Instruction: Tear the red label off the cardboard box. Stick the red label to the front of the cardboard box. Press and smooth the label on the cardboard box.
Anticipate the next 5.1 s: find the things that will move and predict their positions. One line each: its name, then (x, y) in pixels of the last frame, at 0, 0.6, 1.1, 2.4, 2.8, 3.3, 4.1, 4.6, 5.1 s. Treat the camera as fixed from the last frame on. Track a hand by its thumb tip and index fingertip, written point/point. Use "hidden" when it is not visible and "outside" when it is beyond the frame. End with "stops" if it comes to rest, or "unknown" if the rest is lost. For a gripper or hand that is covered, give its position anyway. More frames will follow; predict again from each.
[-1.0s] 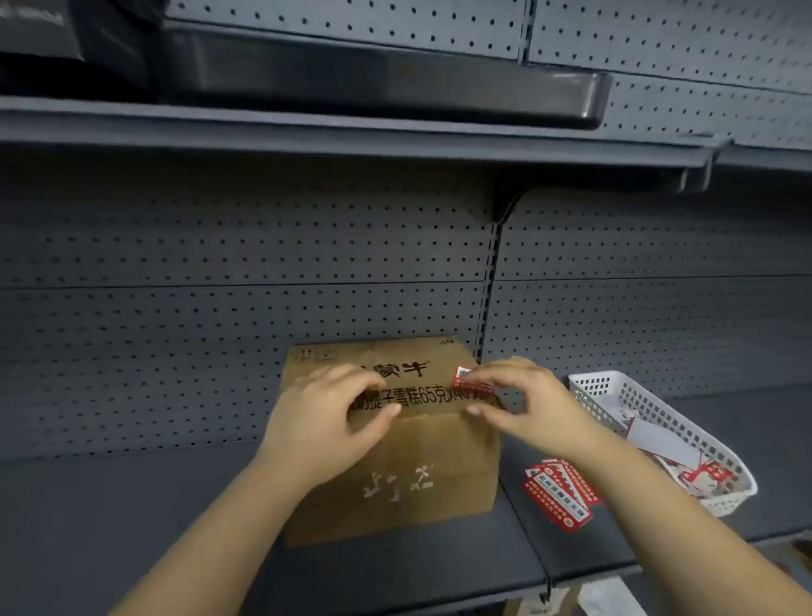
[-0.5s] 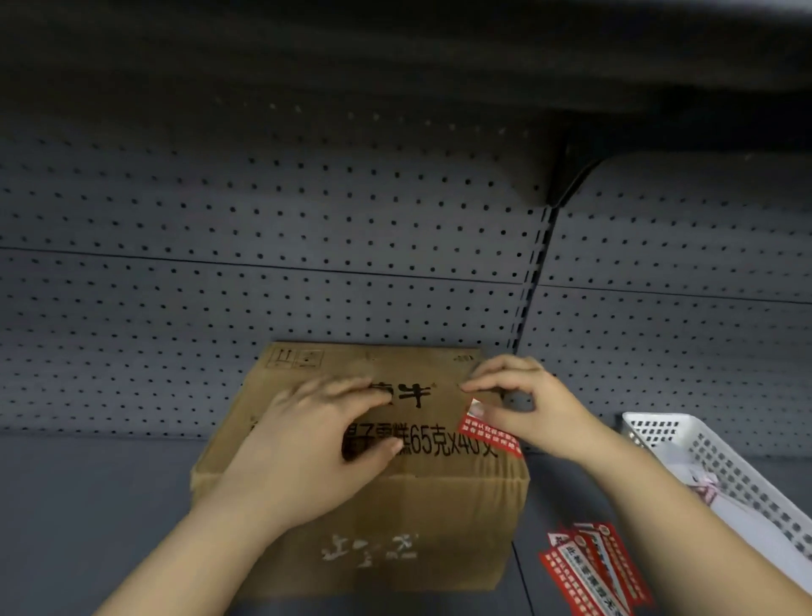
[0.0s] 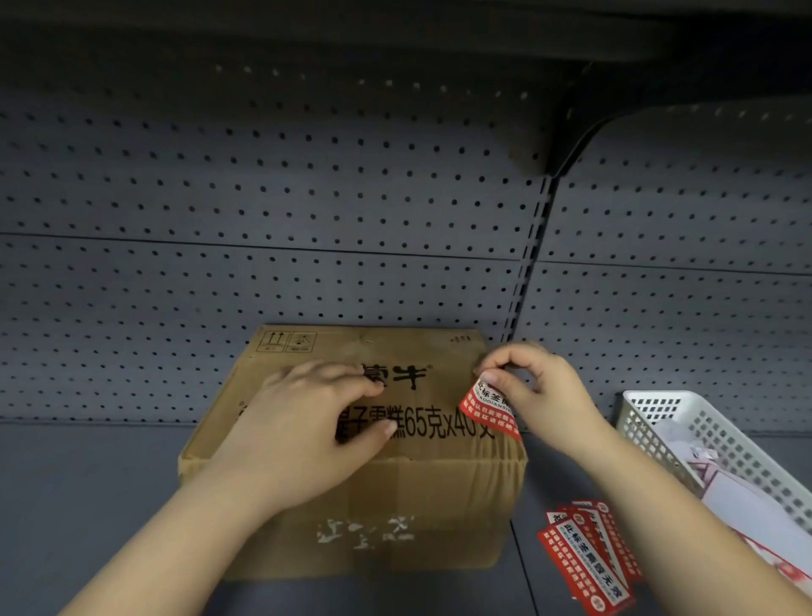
red and white sticker label: (490, 408) (560, 390) (513, 522) (357, 565) (361, 555) (362, 548) (357, 542) stops
left hand: (398, 419)/(388, 379) (400, 424)/(386, 386) (408, 458)/(410, 424) (328, 558)/(320, 563) (333, 541)/(318, 557) (336, 535)/(322, 547) (323, 610)/(303, 596) (319, 566)/(338, 512) (322, 593)/(328, 513)
right hand: (480, 373)/(477, 376) (579, 377)/(566, 390) (506, 507)/(537, 467) (394, 544)/(402, 556) (398, 534)/(408, 552) (399, 529)/(409, 546) (412, 585)/(427, 553) (420, 577)/(420, 509) (399, 583)/(390, 516)

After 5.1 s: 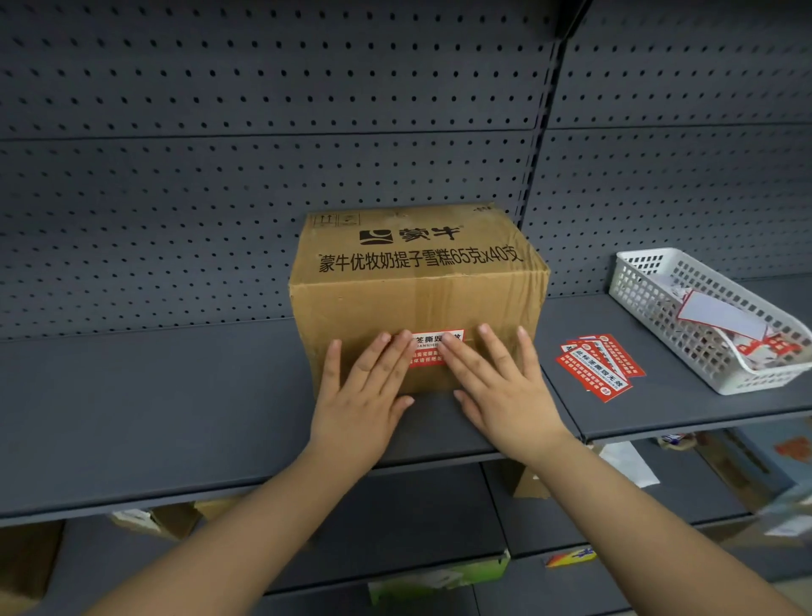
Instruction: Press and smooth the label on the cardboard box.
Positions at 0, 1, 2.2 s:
left hand: (407, 395)/(403, 339) (407, 427)/(412, 368) (397, 393)/(374, 332)
right hand: (461, 387)/(449, 339) (462, 404)/(442, 361) (510, 383)/(487, 327)

